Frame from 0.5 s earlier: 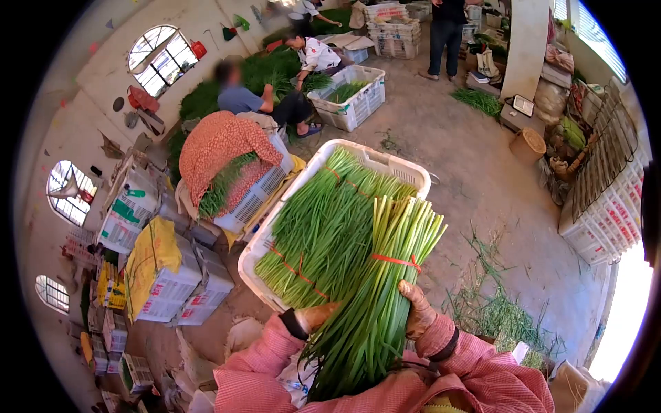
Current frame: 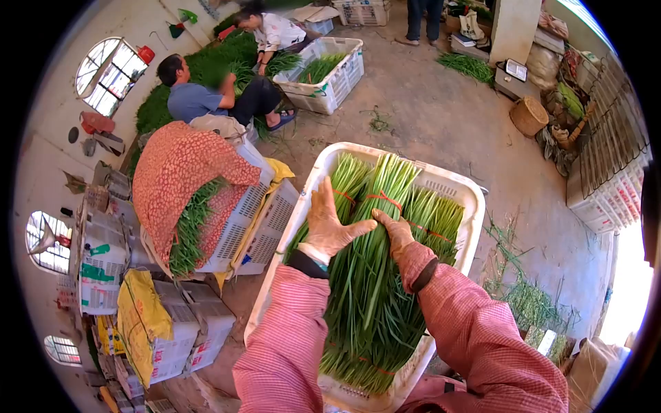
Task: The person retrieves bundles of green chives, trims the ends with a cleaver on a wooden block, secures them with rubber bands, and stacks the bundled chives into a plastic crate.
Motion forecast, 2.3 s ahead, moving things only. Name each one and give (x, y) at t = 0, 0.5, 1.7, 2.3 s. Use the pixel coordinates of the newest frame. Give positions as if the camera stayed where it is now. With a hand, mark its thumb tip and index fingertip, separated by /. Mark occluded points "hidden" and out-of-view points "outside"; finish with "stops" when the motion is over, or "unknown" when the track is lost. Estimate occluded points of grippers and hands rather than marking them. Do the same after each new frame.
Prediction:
banded bundle of green chives: (368, 251) (346, 235) hidden hidden
left hand: (370, 228)/(319, 182) (349, 268)/(311, 233) (517, 370)/(514, 352) (552, 344)/(548, 332)
right hand: (374, 210)/(380, 210) (341, 207)/(372, 205) outside outside

